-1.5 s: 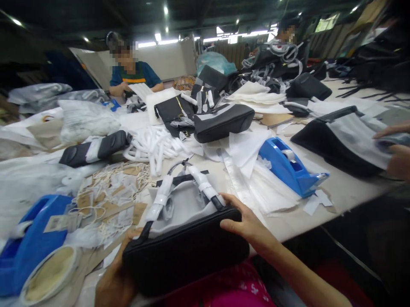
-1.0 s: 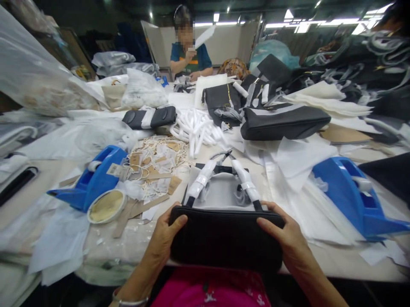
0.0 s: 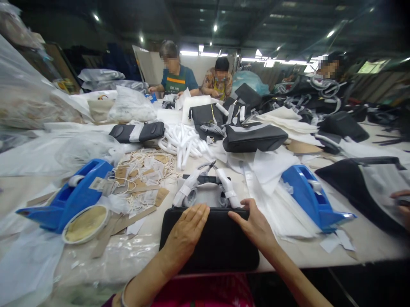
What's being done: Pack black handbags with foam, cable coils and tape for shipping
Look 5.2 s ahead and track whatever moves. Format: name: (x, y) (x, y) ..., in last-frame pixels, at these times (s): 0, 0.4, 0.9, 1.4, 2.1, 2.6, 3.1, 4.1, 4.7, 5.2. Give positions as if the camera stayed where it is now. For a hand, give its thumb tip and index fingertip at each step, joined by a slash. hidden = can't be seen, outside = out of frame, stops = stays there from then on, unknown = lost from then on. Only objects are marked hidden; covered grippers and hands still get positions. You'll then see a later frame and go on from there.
black handbag with wrapped handles: (209, 230) (210, 229) (207, 225) (207, 231) (205, 208) (203, 193) (209, 226) (215, 220) (216, 212) (217, 207)
white foam tube: hidden hidden hidden hidden (181, 160) (199, 147) (283, 207) hidden hidden hidden
left hand: (195, 224)/(211, 210) (187, 226)/(210, 209) (185, 196)/(183, 188) (188, 193)/(192, 183) (205, 213)/(207, 207) (216, 207)/(216, 196) (210, 223)/(219, 206) (209, 235)/(219, 215) unknown
right hand: (231, 209)/(240, 203) (224, 194)/(223, 191) (202, 213)/(194, 209) (203, 212)/(195, 209) (181, 155)/(181, 156) (214, 138)/(210, 135) (322, 221)/(309, 213) unknown

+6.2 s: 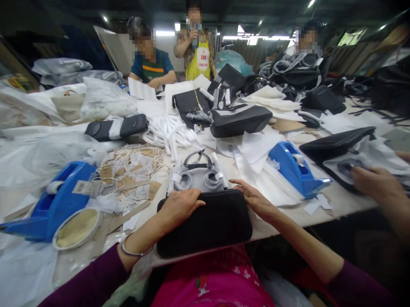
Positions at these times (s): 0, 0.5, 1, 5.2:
black handbag with wrapped handles: (204, 215) (203, 217) (204, 215) (195, 196)
left hand: (204, 204)/(197, 199) (204, 201)/(198, 201) (197, 200)/(199, 199) (198, 160)/(202, 158)
right hand: (236, 195)/(230, 182) (228, 197)/(238, 182) (215, 208)/(202, 196) (149, 106)/(154, 107)

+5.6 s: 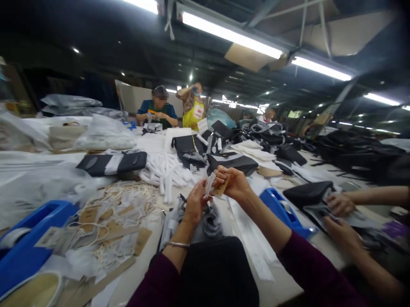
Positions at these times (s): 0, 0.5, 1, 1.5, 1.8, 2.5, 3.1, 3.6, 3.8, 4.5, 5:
black handbag with wrapped handles: (208, 266) (208, 266) (208, 266) (208, 266) (208, 266) (208, 266) (208, 266) (208, 266) (208, 266) (212, 269) (217, 262)
brown hang tag with string: (219, 188) (237, 205) (243, 214) (239, 217) (232, 211) (228, 206) (222, 195) (231, 191) (225, 179) (208, 196) (213, 187)
left hand: (203, 183)/(209, 180) (222, 194)/(219, 196) (226, 201)/(223, 206) (228, 201)/(224, 204) (229, 201)/(226, 204) (228, 198)/(227, 196) (198, 183)/(197, 181) (196, 188)/(196, 186) (195, 202)/(198, 202) (199, 204)/(199, 204) (203, 197)/(201, 200)
right hand: (225, 172)/(228, 172) (242, 194)/(241, 191) (244, 205)/(243, 203) (246, 203)/(232, 198) (243, 196)/(241, 200) (230, 224)/(212, 199) (223, 187)/(222, 193) (220, 178)/(217, 182) (217, 172)/(215, 176) (205, 201)/(203, 201) (212, 185)/(210, 185)

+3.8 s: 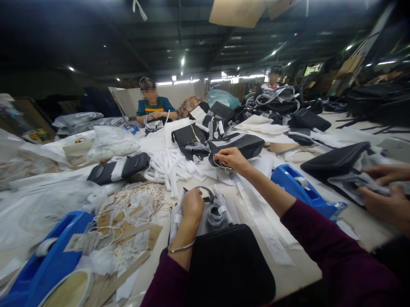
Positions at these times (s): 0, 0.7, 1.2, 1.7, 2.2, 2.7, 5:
brown hang tag with string: (224, 165) (211, 185) (213, 177) (203, 181) (204, 180) (202, 176) (222, 190)
left hand: (197, 194)/(201, 193) (202, 195)/(203, 195) (202, 188)/(201, 192) (195, 182)/(193, 185) (204, 184)/(206, 179) (196, 183)/(197, 179) (201, 200)/(204, 200)
right hand: (214, 160)/(214, 164) (208, 191)/(206, 191) (212, 174)/(210, 175) (207, 179)/(208, 178) (204, 183)/(204, 182) (206, 178)/(207, 177) (290, 254)/(295, 266)

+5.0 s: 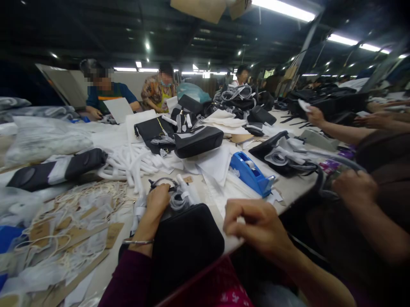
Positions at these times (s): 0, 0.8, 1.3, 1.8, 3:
long white wrapping strip: (219, 209) (222, 206) (220, 207) (207, 193) (277, 258)
right hand: (225, 216)/(229, 224) (230, 202)/(227, 204) (221, 201)/(216, 198) (213, 198)/(205, 197) (240, 217)/(246, 225)

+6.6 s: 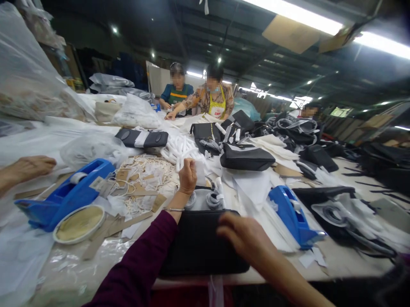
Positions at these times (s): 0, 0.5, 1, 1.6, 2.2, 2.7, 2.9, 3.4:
long white wrapping strip: (217, 288) (211, 171) (198, 200) (201, 224) (201, 225) (203, 227) (202, 229) (205, 234)
left hand: (193, 163)/(195, 163) (198, 183)/(201, 174) (198, 187)/(201, 187) (197, 188)/(202, 190) (196, 195)/(205, 194) (192, 219)/(206, 214) (194, 221)/(206, 217) (200, 254)/(212, 236)
right hand: (217, 225)/(214, 223) (206, 175)/(204, 176) (203, 202)/(197, 208) (202, 235)/(194, 233) (204, 243)/(194, 236) (206, 249)/(195, 243) (205, 254)/(195, 248) (226, 290)/(213, 271)

